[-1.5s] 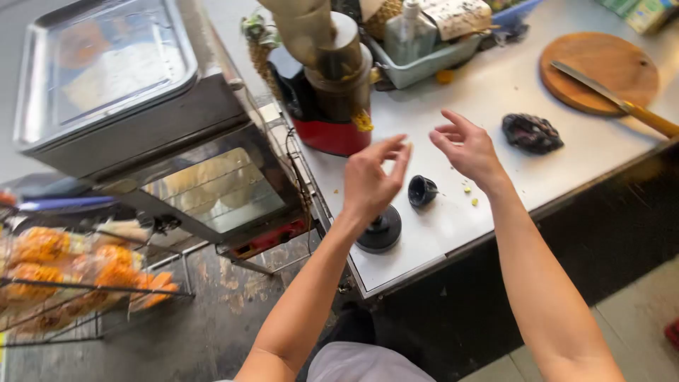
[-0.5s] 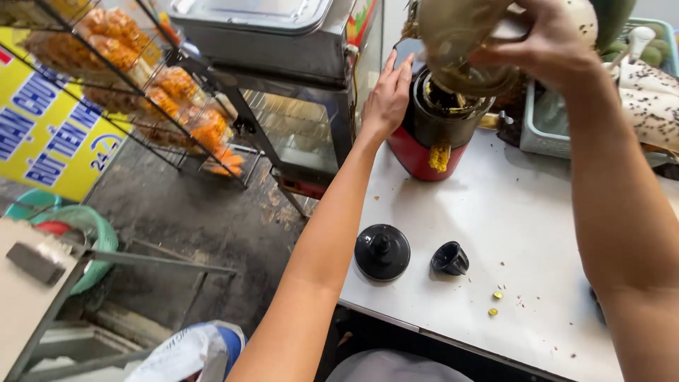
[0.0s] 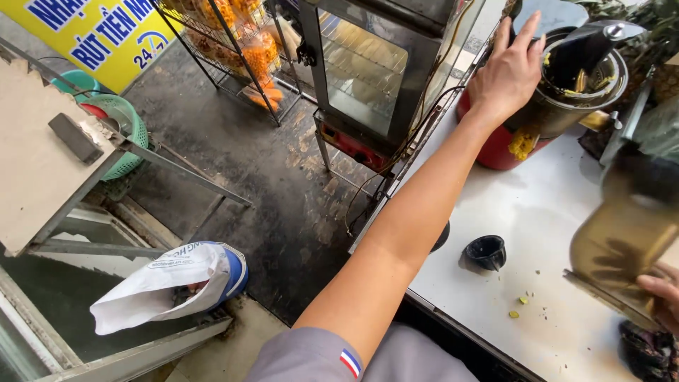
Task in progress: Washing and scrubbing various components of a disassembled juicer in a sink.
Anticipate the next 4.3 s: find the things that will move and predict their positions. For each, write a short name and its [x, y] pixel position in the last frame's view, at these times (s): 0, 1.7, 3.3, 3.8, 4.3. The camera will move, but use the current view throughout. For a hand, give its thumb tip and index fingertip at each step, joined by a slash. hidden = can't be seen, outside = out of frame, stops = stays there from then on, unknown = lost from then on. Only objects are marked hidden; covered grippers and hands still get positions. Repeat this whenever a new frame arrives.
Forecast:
smoky translucent juicer hopper: [628, 228] [563, 223] [540, 229] hidden hidden
juicer bowl with black auger and pulp: [573, 87] hidden [390, 159] [212, 133] [69, 73]
right hand: [629, 278]/[614, 270] [544, 41]/[554, 55] [556, 262]/[553, 246] unknown

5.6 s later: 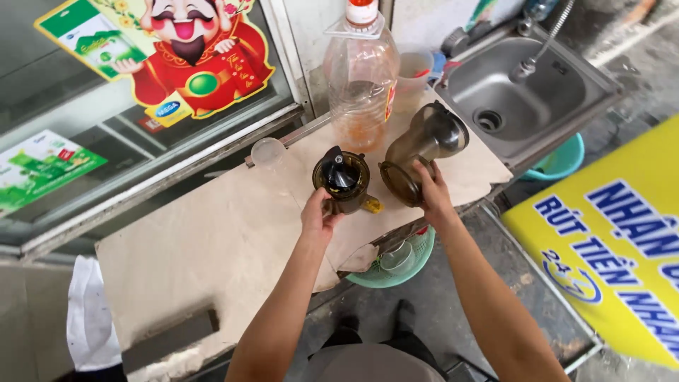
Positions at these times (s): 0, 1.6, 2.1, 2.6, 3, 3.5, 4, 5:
smoky translucent juicer hopper: [423, 149] hidden hidden hidden [361, 215] hidden hidden hidden
juicer bowl with black auger and pulp: [343, 178] hidden hidden hidden [373, 169] [373, 169] hidden hidden
large clear plastic bottle: [361, 85] [441, 333] [293, 308] hidden hidden hidden hidden hidden
left hand: [327, 191]/[328, 187] [241, 316]/[241, 304] [252, 350]/[253, 322] [254, 338]/[258, 310] [254, 348]/[257, 321] outside outside outside
right hand: [418, 164]/[423, 158] [431, 289]/[421, 307] [305, 303]/[306, 302] [280, 285]/[273, 280] [274, 338]/[273, 331] outside outside outside

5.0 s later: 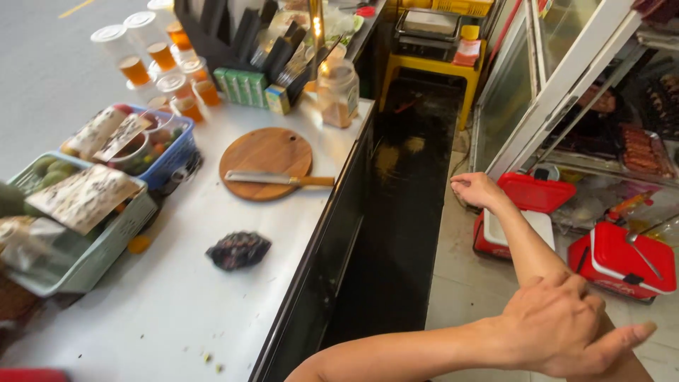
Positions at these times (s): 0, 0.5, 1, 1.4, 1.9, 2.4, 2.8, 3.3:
left hand: [639, 339]/[589, 322] [524, 88]/[521, 99] [518, 61]/[515, 71] [563, 55]/[564, 55] [589, 4]/[585, 4] [525, 28]/[513, 24] [642, 53]/[624, 23] [641, 61]/[635, 38]
right hand: [452, 186]/[450, 183] [479, 102]/[473, 102] [537, 88]/[546, 100] [622, 124]/[625, 135] outside outside outside [634, 107]/[641, 109]

